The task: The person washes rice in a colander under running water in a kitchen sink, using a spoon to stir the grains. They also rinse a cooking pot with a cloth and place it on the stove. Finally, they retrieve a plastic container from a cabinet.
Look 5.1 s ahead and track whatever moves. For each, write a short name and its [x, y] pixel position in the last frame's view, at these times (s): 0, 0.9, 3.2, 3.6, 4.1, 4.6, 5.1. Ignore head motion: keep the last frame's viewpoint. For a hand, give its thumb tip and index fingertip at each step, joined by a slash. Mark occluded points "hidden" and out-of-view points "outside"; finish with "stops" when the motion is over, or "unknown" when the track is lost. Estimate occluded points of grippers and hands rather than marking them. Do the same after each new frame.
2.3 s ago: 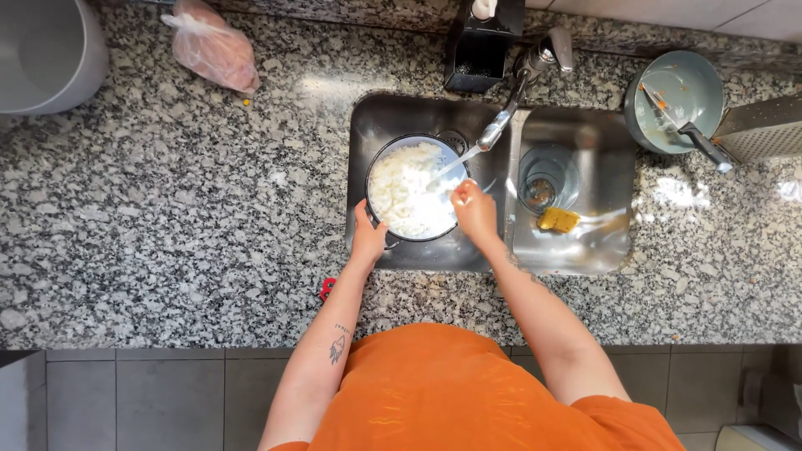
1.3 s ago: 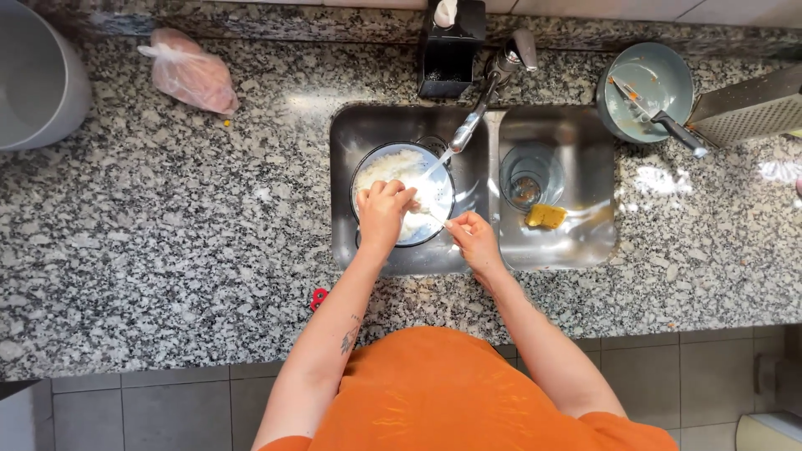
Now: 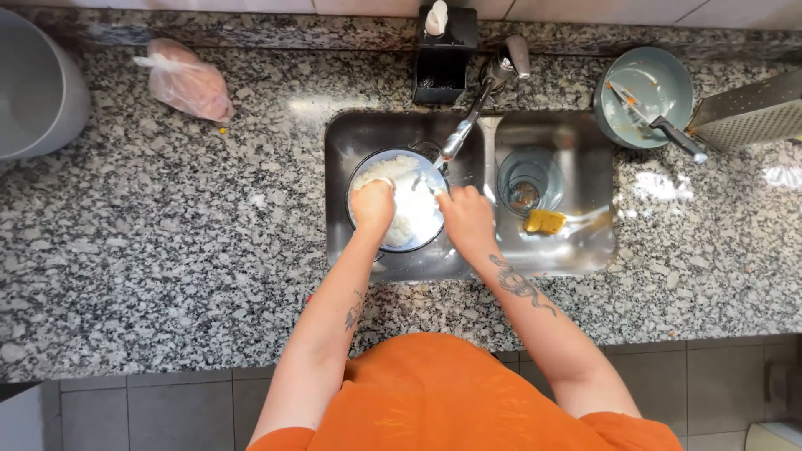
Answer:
metal spoon: [434, 189] [548, 81] [516, 230] stops
white cabinet door: hidden hidden [518, 319] [619, 358] [590, 327] stops
rounded clear plastic container: hidden hidden hidden hidden [517, 236] [512, 245] [513, 282]
rectangular clear plastic container: hidden hidden hidden hidden [518, 239] [515, 250] [519, 293]
left hand: [389, 190]/[387, 196] [383, 229]/[379, 231] unknown
right hand: [440, 204]/[445, 201] [548, 126]/[542, 136] [501, 414]/[515, 387] outside/[687, 450] unknown

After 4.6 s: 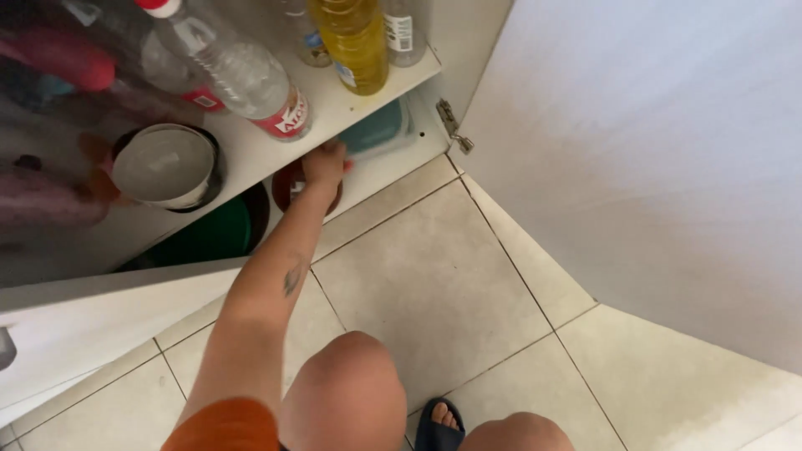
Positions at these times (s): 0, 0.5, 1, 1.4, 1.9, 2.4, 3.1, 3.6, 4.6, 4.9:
rounded clear plastic container: [376, 129] [375, 187] [345, 244] [346, 227] [384, 259] [356, 293] hidden hidden hidden hidden
rectangular clear plastic container: [386, 135] [403, 204] [437, 238] [448, 240] [475, 295] [616, 412] outside hidden hidden hidden
left hand: [344, 145]/[340, 147] [347, 247]/[344, 235] [293, 282]/[292, 270] [302, 271]/[302, 261] [338, 284]/[329, 280] [301, 335]/[293, 324] unknown
right hand: [691, 439]/[693, 420] [429, 228]/[438, 205] [474, 271]/[471, 227] [488, 276]/[481, 229] [497, 322]/[505, 285] outside/[765, 402] outside unknown

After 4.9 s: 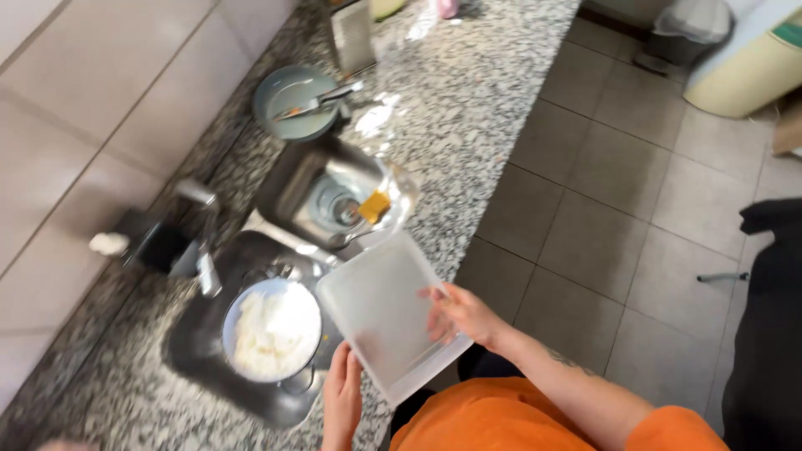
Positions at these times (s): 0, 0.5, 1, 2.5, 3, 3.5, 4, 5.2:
rectangular clear plastic container: [395, 316] [598, 151] [576, 13] [602, 160] [575, 207] [548, 237] [522, 351] [303, 402]
orange cloth: hidden outside outside [513, 25] [406, 81] [365, 169] [424, 254] [420, 125]
left hand: [352, 352]/[360, 335] [569, 143]/[553, 131] [558, 8]/[536, 18] [636, 164]/[602, 192] [609, 214]/[580, 240] [589, 246]/[567, 271] [560, 371]/[539, 386] [319, 448]/[313, 442]
right hand: [431, 288]/[417, 289] [642, 153]/[607, 160] outside/[617, 12] [515, 34]/[507, 8] [408, 91]/[395, 71] [381, 162]/[364, 165] [459, 254]/[447, 273] [427, 137]/[423, 132]

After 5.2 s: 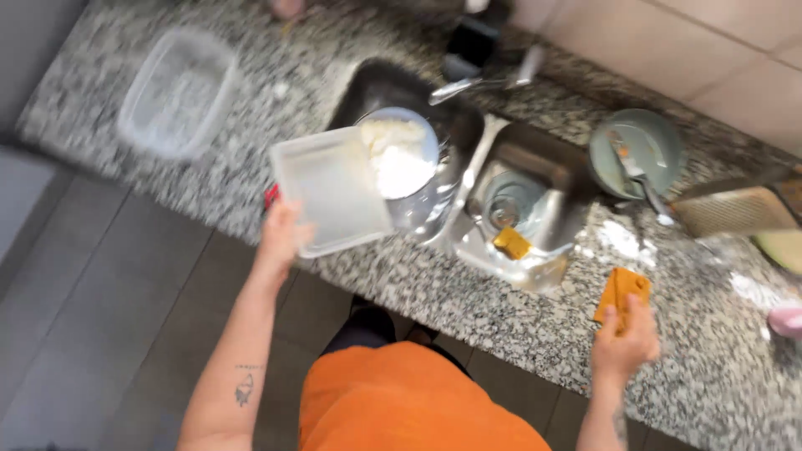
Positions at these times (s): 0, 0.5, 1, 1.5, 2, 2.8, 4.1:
right hand: [614, 308]/[620, 304] outside unknown

